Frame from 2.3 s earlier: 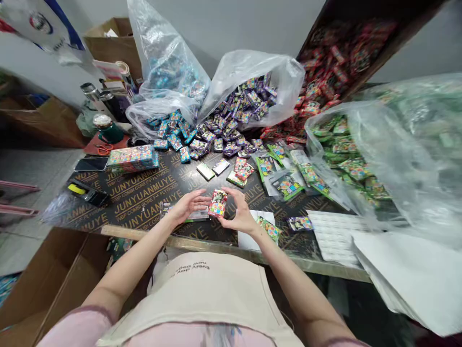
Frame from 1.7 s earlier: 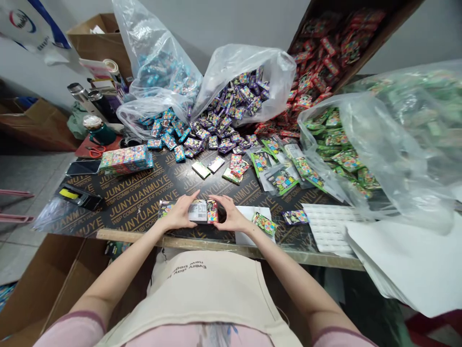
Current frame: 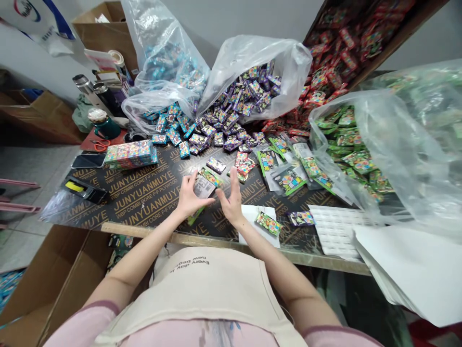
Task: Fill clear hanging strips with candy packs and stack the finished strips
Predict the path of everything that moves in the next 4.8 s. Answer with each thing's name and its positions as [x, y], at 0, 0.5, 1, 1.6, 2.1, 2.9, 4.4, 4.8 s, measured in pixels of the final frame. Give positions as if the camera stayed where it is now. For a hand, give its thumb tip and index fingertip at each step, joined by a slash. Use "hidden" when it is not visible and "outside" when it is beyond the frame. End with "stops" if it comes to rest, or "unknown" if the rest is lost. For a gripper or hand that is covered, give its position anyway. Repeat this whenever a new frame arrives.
clear hanging strip with green header: [201, 195] [212, 210] [210, 212] [216, 217] [218, 217] [214, 220] [206, 201] [211, 214]
left hand: [211, 197]/[199, 171] [202, 186]/[204, 192] [209, 185]/[206, 187] [217, 195]/[214, 198] [217, 193]/[220, 197] [212, 196]/[212, 196] [210, 195]/[213, 174] [210, 192]/[204, 189]
right hand: [215, 188]/[226, 167] [220, 183]/[225, 179] [223, 185]/[223, 186] [231, 193]/[224, 195] [259, 206]/[259, 208] [212, 193]/[219, 194] [265, 210]/[265, 210] [273, 206]/[271, 207]

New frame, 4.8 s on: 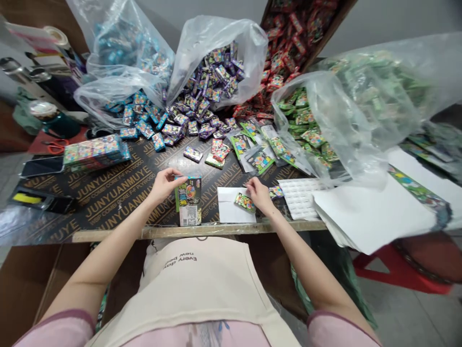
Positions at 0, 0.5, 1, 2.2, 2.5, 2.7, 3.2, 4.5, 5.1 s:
clear hanging strip with green header: [189, 201] [186, 203] [186, 204] [182, 206] [182, 206] [182, 207] [182, 208] [88, 144] [93, 143]
left hand: [187, 180]/[181, 179] [186, 181]/[184, 182] [184, 189]/[185, 189] [184, 190]/[180, 188] [185, 189]/[180, 188] [187, 192]/[180, 189] [186, 189]/[179, 192] [113, 162]/[106, 145] [107, 158]/[110, 127]
right hand: [248, 186]/[246, 187] [193, 179]/[195, 169] [198, 184]/[203, 176] [184, 185]/[180, 172] [188, 185]/[178, 175] [188, 186]/[177, 183] [186, 186]/[175, 180] [157, 176]/[157, 177] [116, 163]/[129, 134]

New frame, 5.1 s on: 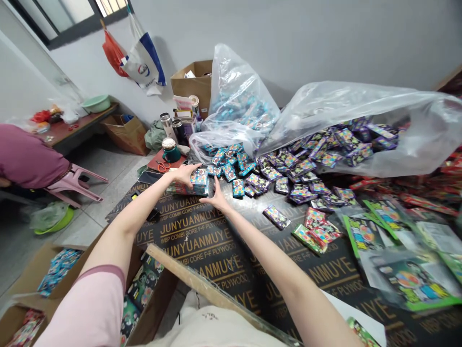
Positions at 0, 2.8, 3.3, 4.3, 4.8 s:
clear hanging strip with green header: hidden [427, 279] [414, 283] [340, 319] [255, 284]
bunch of empty clear strips: hidden hidden [407, 275] [319, 272] [253, 253]
right hand: [199, 199]/[216, 175] [225, 196]/[227, 183] [386, 296]/[411, 266] [361, 292]/[346, 291] [271, 251]/[281, 228]

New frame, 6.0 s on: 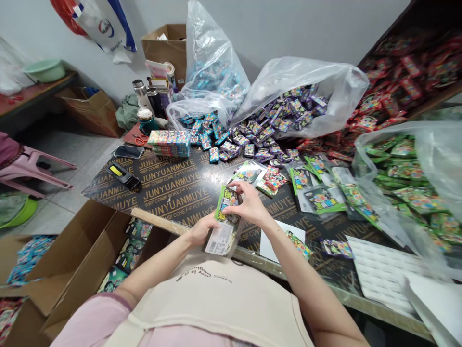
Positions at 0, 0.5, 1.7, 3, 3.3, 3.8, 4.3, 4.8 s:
clear hanging strip with green header: [224, 220] [227, 227] [238, 212] [244, 220] [245, 222] [245, 223] [207, 204] [210, 204]
blue candy pack: [214, 154] [214, 154] [214, 154] [214, 154] [214, 154] [214, 154] [216, 155] [212, 186]
left hand: [222, 223]/[232, 210] [230, 207]/[243, 212] [239, 201]/[231, 208] [240, 201]/[241, 198] [245, 205]/[243, 200] [246, 210]/[245, 210] [184, 191]/[182, 191] [207, 181]/[206, 180]
right hand: [221, 208]/[229, 188] [234, 202]/[241, 197] [242, 198]/[239, 195] [255, 201]/[256, 198] [257, 206]/[255, 203] [262, 212]/[259, 208] [218, 167]/[215, 149] [216, 174]/[213, 170]

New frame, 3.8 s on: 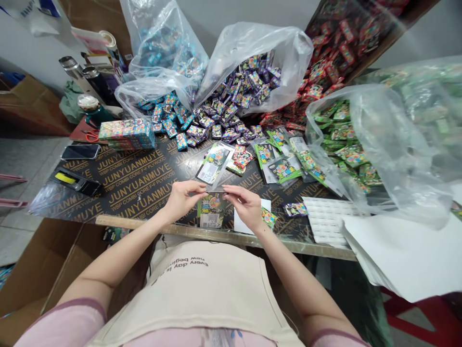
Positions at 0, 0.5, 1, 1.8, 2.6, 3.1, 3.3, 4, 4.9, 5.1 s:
clear hanging strip with green header: [211, 208] [179, 195] [178, 195] [172, 193] [179, 195] [183, 193] [186, 200] stops
blue candy pack: [181, 142] [181, 141] [176, 173] [196, 207] [204, 196] hidden hidden hidden hidden hidden
purple candy pack: hidden hidden hidden hidden hidden hidden [230, 136] [214, 151] [214, 198] [214, 199]
left hand: [210, 196]/[209, 195] [152, 186]/[150, 186] [171, 172]/[172, 170] [201, 201]/[202, 176] [189, 207]/[190, 174] [195, 206]/[195, 173] [199, 213]/[203, 182] [207, 155]/[204, 158] [192, 211]/[197, 180] [193, 210]/[197, 178]
right hand: [226, 194]/[223, 191] [186, 154]/[180, 135] [180, 162]/[177, 159] [199, 218]/[189, 186] [201, 210]/[205, 177] [223, 151]/[226, 138] [234, 138]/[226, 132] [217, 169]/[204, 160] [214, 210]/[215, 186] [211, 213]/[216, 181]

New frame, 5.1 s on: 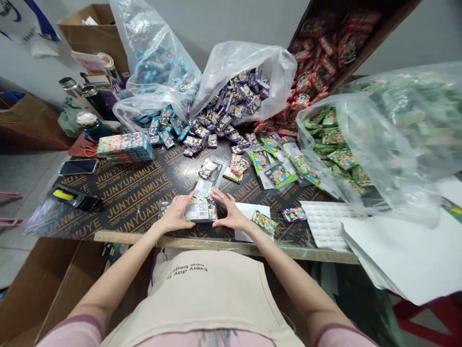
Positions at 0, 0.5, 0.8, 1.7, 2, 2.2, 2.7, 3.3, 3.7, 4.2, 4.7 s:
clear hanging strip with green header: [186, 210] [185, 211] [182, 204] [182, 211] [182, 213] [180, 215] [179, 216] [185, 214] [199, 209] [208, 216] [209, 214]
red candy pack: [240, 168] [241, 166] [221, 182] hidden hidden hidden hidden hidden hidden hidden hidden
green candy pack: [232, 175] [232, 175] [232, 176] [232, 176] [215, 194] [213, 204] [211, 209] [212, 213] [204, 183] hidden hidden
left hand: [192, 221]/[195, 189] [192, 223]/[195, 192] [191, 216]/[185, 183] [193, 224]/[193, 191] [206, 210]/[198, 183] [210, 212]/[212, 199] [209, 210]/[213, 210] [193, 227]/[197, 192] [199, 199]/[197, 192] [200, 190]/[200, 191] [201, 187]/[200, 188]
right hand: [210, 223]/[213, 191] [231, 175]/[244, 157] [219, 194]/[224, 167] [236, 181]/[237, 167] [221, 200]/[219, 187] [212, 210]/[214, 194] [208, 220]/[208, 192] [211, 228]/[206, 198] [216, 183]/[223, 173] [213, 188]/[220, 178] [220, 188]/[218, 187]

